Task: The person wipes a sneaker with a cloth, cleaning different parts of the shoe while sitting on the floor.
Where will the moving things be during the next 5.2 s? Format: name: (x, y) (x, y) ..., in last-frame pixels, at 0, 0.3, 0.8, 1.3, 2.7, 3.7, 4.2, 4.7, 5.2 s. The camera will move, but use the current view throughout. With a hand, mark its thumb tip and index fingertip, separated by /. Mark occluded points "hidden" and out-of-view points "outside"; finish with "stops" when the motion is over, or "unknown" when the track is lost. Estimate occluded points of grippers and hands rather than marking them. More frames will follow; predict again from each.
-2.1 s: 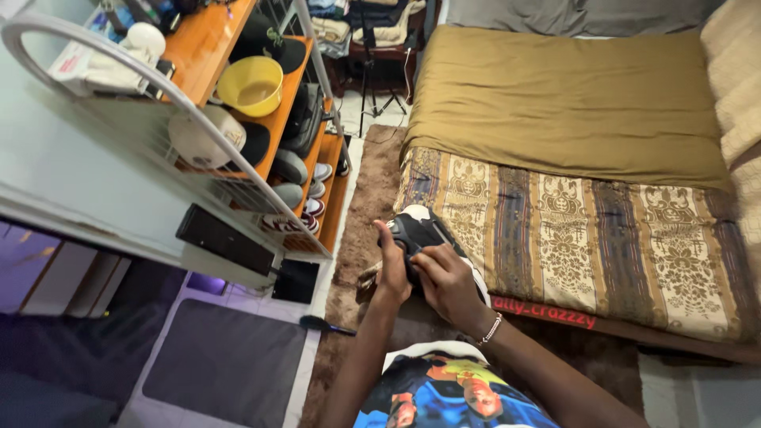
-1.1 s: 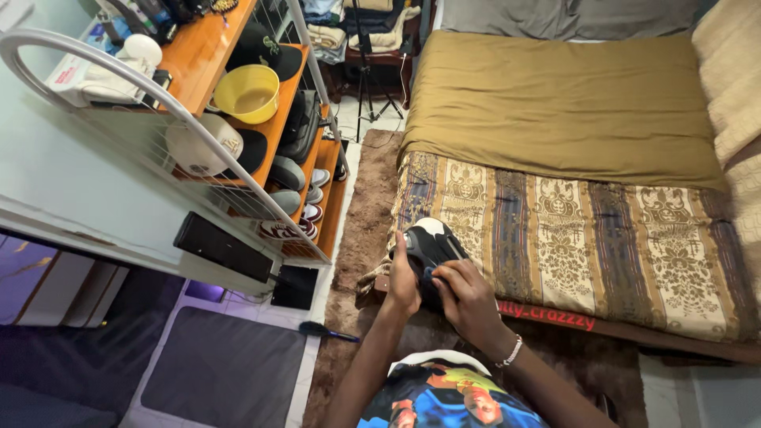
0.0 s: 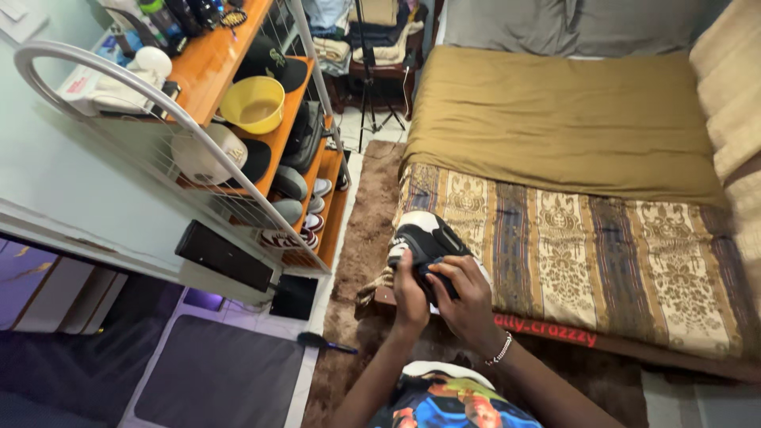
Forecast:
black and white Nike sneaker: (433, 247) (426, 237) (433, 238) (435, 239) (424, 243) (399, 210) stops
dark blue cloth: (433, 269) (423, 262) (435, 274) (432, 287) (410, 251) (432, 246) (413, 251) (429, 251) (418, 268)
left hand: (399, 251)/(419, 243) (393, 270)/(416, 255) (381, 242)/(408, 233) (373, 239)/(392, 248) (376, 245)/(414, 237) (391, 235)/(411, 224) (390, 236)/(426, 235) (387, 240)/(420, 230) (363, 247)/(421, 242)
right hand: (429, 276)/(434, 265) (417, 270)/(423, 258) (431, 275)/(437, 268) (426, 289)/(433, 284) (406, 263)/(414, 261) (437, 258)/(438, 242) (422, 263)/(426, 252) (428, 262)/(431, 252) (418, 279)/(422, 264)

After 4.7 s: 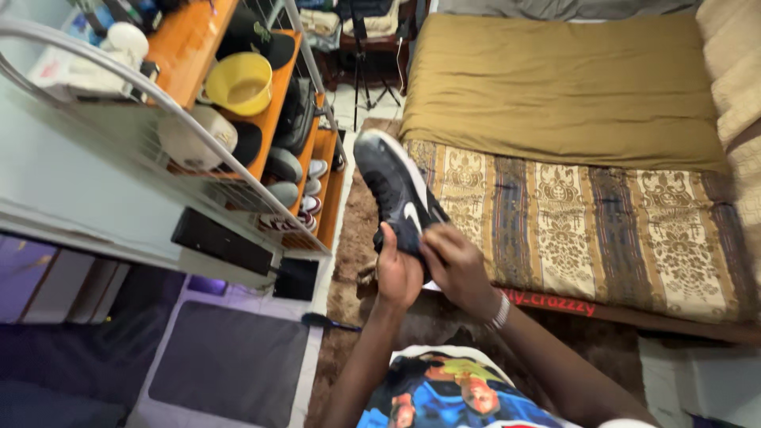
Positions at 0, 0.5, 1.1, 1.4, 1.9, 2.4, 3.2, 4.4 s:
black and white Nike sneaker: (397, 196) (399, 196) (408, 195) (425, 194) (392, 215) (384, 204) (414, 229) (387, 207)
dark blue cloth: (424, 237) (413, 254) (416, 224) (437, 206) (426, 238) (419, 228) (433, 184) (407, 240)
left hand: (382, 226)/(415, 215) (356, 234)/(416, 227) (394, 233)/(411, 219) (407, 234)/(424, 223) (371, 233)/(384, 223) (369, 228)/(377, 220) (387, 236)/(402, 227) (367, 222)/(383, 220)
right hand: (424, 247)/(427, 238) (414, 265)/(418, 251) (407, 230)/(413, 229) (428, 202)/(436, 199) (430, 249)/(435, 241) (431, 242)/(431, 232) (434, 188)/(433, 170) (420, 262)/(406, 250)

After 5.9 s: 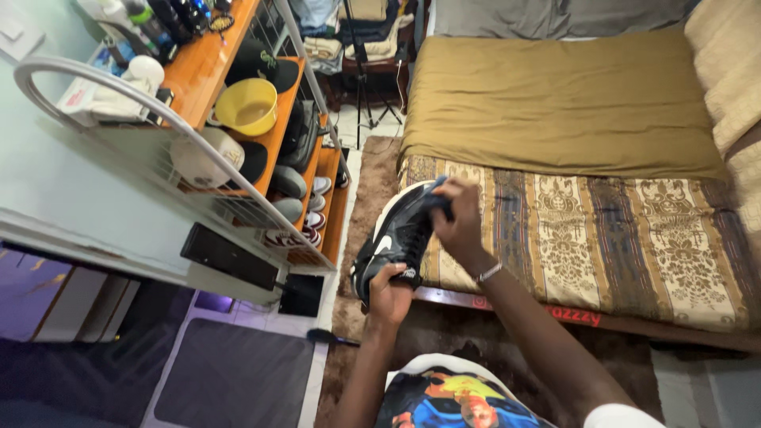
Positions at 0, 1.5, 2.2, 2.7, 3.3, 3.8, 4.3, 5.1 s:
black and white Nike sneaker: (397, 235) (392, 219) (394, 222) (404, 224) (389, 244) (386, 249) (376, 252) (398, 250)
dark blue cloth: (439, 196) (399, 194) (399, 196) (401, 252) (399, 217) (466, 192) (380, 233) (404, 254)
left hand: (400, 264)/(402, 261) (367, 253)/(382, 237) (373, 254)/(390, 240) (373, 257)/(385, 250) (394, 274)/(404, 262) (390, 286)/(390, 289) (405, 285)/(408, 268) (418, 297)/(420, 285)
right hand: (423, 203)/(437, 189) (401, 203)/(408, 200) (400, 204)/(405, 196) (406, 259)/(410, 252) (392, 217)/(402, 209) (474, 184)/(473, 178) (380, 254)/(377, 240) (407, 276)/(411, 270)

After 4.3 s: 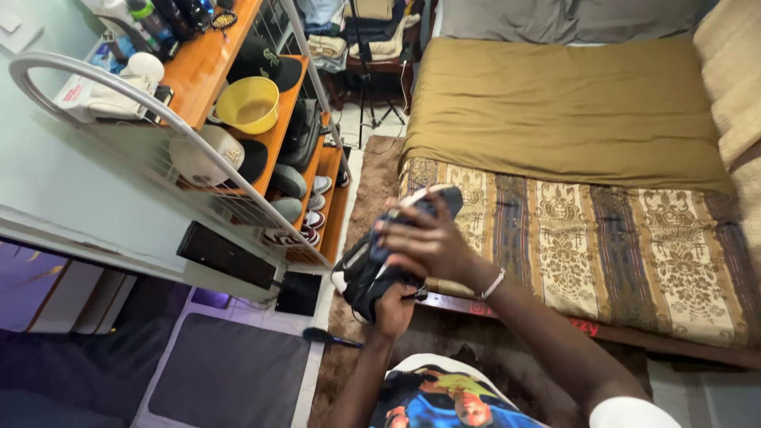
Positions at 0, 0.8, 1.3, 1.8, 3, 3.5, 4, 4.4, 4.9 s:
black and white Nike sneaker: (380, 256) (402, 254) (406, 255) (398, 270) (414, 241) (402, 232) (410, 234) (402, 241) (393, 248)
dark blue cloth: (386, 238) (409, 260) (469, 205) (445, 215) (453, 184) (411, 237) (433, 190) (435, 231) (418, 211)
left hand: (409, 290)/(412, 273) (421, 302)/(424, 290) (428, 298)/(432, 300) (390, 290)/(407, 280) (393, 285)/(398, 278) (379, 272)/(392, 251) (395, 275)/(395, 269) (396, 275)/(404, 257) (421, 284)/(419, 286)
right hand: (386, 259)/(383, 245) (412, 282)/(416, 276) (470, 213)/(478, 207) (445, 223)/(451, 218) (451, 198)/(454, 181) (412, 259)/(417, 223) (429, 189)/(433, 177) (429, 241)/(434, 229) (413, 232)/(419, 211)

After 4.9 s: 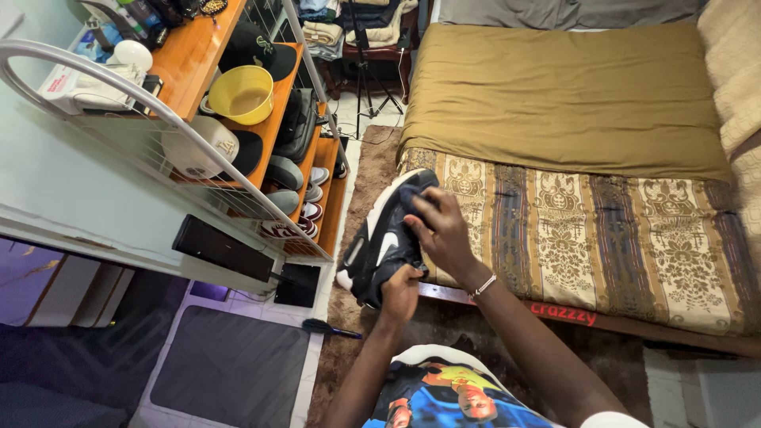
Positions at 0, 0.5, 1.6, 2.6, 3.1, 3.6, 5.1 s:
black and white Nike sneaker: (386, 235) (388, 236) (402, 235) (396, 226) (407, 230) (394, 241) (437, 215)
dark blue cloth: (411, 199) (421, 187) (432, 193) (412, 222) (439, 196) (418, 319) (466, 250)
left hand: (415, 272)/(413, 274) (412, 269)/(415, 271) (403, 269)/(418, 247) (378, 261)/(388, 244) (395, 264)/(399, 256) (402, 264)/(405, 263) (416, 258)/(412, 259)
right hand: (406, 220)/(413, 198) (423, 197)/(424, 190) (428, 208)/(434, 206) (417, 231)/(416, 218) (430, 195)/(437, 192) (418, 273)/(404, 274) (458, 247)/(462, 245)

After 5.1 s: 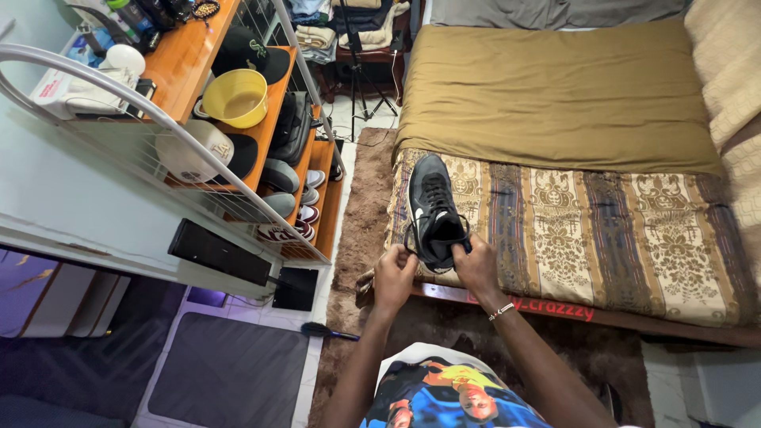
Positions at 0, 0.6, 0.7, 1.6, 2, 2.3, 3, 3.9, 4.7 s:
black and white Nike sneaker: (434, 212) (429, 215) (428, 214) (429, 243) (411, 270) (398, 271) (410, 234) (362, 176) (316, 170)
dark blue cloth: (464, 246) (458, 245) (458, 244) (457, 245) (458, 229) (408, 257) (428, 237) (390, 189) (378, 150)
left hand: (414, 254)/(410, 256) (434, 238)/(436, 230) (445, 236)/(440, 223) (441, 287)/(440, 262) (411, 275)/(409, 268) (405, 276)/(405, 270) (418, 239)/(418, 237) (368, 191)/(362, 187) (326, 178)/(321, 172)
right hand: (456, 243)/(459, 241) (453, 245)/(459, 232) (453, 245)/(458, 232) (450, 245)/(456, 241) (473, 218)/(465, 210) (411, 260)/(418, 249) (427, 238)/(432, 234) (391, 182)/(389, 188) (375, 149)/(375, 148)

